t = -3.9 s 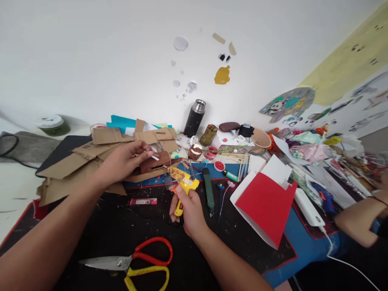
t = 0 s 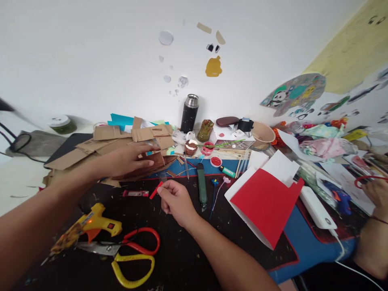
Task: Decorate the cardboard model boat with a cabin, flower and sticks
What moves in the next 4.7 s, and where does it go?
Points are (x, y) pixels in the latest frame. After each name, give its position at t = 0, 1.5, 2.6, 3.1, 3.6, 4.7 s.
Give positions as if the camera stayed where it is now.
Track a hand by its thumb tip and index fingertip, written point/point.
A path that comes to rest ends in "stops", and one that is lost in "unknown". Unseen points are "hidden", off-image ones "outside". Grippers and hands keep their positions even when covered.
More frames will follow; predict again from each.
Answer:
small red paper strip: (156, 191) (148, 171) (147, 167) stops
cardboard model boat with brown cabin: (149, 164) (140, 170) stops
left hand: (155, 161)/(160, 149) (148, 156)/(154, 148) stops
right hand: (154, 186)/(160, 194) (147, 167)/(152, 173) stops

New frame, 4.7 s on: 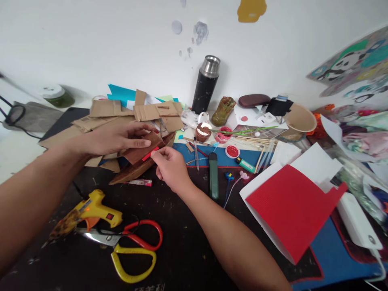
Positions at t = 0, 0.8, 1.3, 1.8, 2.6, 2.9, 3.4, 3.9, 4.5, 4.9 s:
small red paper strip: (150, 154) (150, 154) (150, 154) (150, 154) (149, 154) (149, 153) (149, 154) (145, 150) (127, 142) (130, 149)
cardboard model boat with brown cabin: (141, 157) (141, 157) (141, 157) (141, 157) (140, 157) (140, 156) (140, 157) (139, 156) (128, 152) (130, 157)
left hand: (153, 143)/(160, 132) (152, 143)/(159, 132) (152, 143)/(159, 132) (153, 143)/(160, 132) (152, 144)/(159, 132) (153, 144)/(159, 133) (152, 143)/(158, 132) (149, 139)/(156, 131) (133, 130)/(142, 124) (138, 137)/(148, 135)
right hand: (149, 151)/(155, 158) (150, 152)/(155, 159) (149, 152)/(155, 159) (149, 151)/(154, 159) (148, 151)/(154, 158) (149, 150)/(154, 158) (149, 150)/(152, 159) (151, 148)/(155, 157) (162, 140)/(165, 149) (163, 142)/(159, 148)

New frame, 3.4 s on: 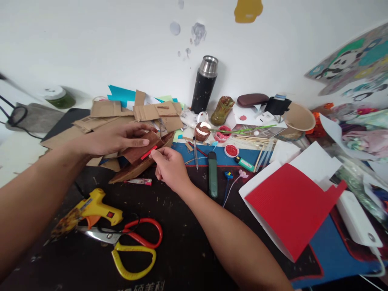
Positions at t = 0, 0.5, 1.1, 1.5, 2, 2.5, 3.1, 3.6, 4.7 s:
small red paper strip: (149, 153) (144, 149) (127, 141) (129, 148) (144, 145) (139, 144) (139, 145) (139, 146) hidden
cardboard model boat with brown cabin: (139, 156) (139, 155) (128, 151) (129, 156) (143, 152) stops
left hand: (151, 142)/(158, 132) (149, 139)/(155, 130) (132, 129)/(141, 124) (138, 137)/(147, 134) (132, 130)/(136, 128) (123, 152)/(122, 149) (128, 150)/(125, 151) (116, 146)/(116, 141) (139, 147)/(144, 137)
right hand: (148, 150)/(151, 158) (150, 147)/(154, 157) (161, 139)/(164, 149) (162, 141)/(158, 147) (169, 139)/(165, 150) (166, 141)/(167, 151) (164, 143)/(166, 153) stops

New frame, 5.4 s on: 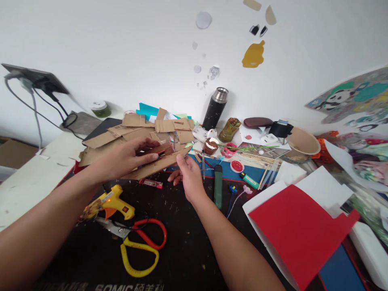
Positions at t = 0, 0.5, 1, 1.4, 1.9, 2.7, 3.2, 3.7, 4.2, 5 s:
small red paper strip: hidden hidden hidden hidden hidden hidden (167, 149) (164, 148) (155, 151) (144, 142)
cardboard model boat with brown cabin: (158, 157) (158, 157) (159, 157) (158, 157) (158, 158) (158, 158) (165, 150) (167, 147) (164, 148) (155, 140)
right hand: (177, 153)/(176, 161) (177, 154)/(175, 160) (176, 153)/(175, 159) (176, 153)/(175, 160) (176, 153)/(174, 159) (176, 153)/(175, 160) (186, 151)/(182, 157) (184, 156)/(184, 152) (170, 165)/(178, 154) (174, 163)/(177, 152)

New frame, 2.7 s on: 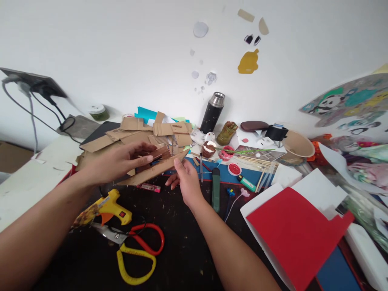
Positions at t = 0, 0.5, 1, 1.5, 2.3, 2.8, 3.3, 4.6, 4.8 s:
small red paper strip: hidden (164, 153) (162, 152) (152, 155) (141, 146) (155, 157) (151, 161) (164, 169) (171, 162)
cardboard model boat with brown cabin: (156, 162) (163, 154) (165, 151) (162, 153) (152, 144) (165, 154) (162, 157) (171, 177) (177, 172)
left hand: (154, 157)/(158, 152) (119, 137)/(119, 140) (160, 171)/(165, 173) (161, 161)/(169, 161) (152, 149)/(154, 148) (163, 157)/(164, 156) (161, 161)/(162, 157) (164, 170)/(166, 170) (158, 163)/(167, 167)
right hand: (174, 157)/(172, 164) (183, 156)/(180, 160) (181, 160)/(181, 156) (168, 170)/(175, 158) (172, 167)/(175, 156) (164, 173)/(171, 158) (162, 174)/(168, 159) (192, 156)/(183, 160) (200, 153)/(188, 157)

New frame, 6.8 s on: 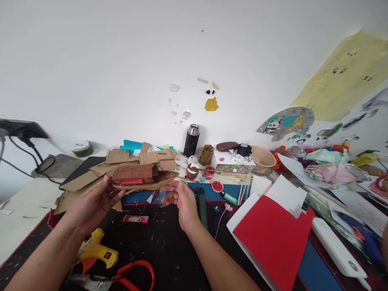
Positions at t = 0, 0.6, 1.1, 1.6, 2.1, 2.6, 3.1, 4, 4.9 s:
small red paper strip: (132, 182) (146, 184) (149, 184) (151, 183) (163, 187) (152, 188) (146, 192) (146, 191) (153, 188)
cardboard model boat with brown cabin: (136, 177) (147, 180) (150, 181) (153, 180) (161, 184) (152, 184) (148, 186) (148, 186) (153, 183)
left hand: (117, 174)/(120, 174) (123, 178)/(128, 179) (122, 179)/(129, 179) (123, 180)/(129, 181) (135, 184)/(141, 180) (127, 180)/(134, 181) (132, 181)/(134, 179) (133, 181)/(136, 177) (119, 176)/(132, 176)
right hand: (181, 179)/(169, 186) (180, 177)/(176, 189) (181, 177)/(177, 188) (180, 179)/(174, 187) (186, 178)/(179, 187) (178, 183)/(173, 190) (175, 184)/(171, 194) (174, 184)/(169, 194) (178, 181)/(175, 192)

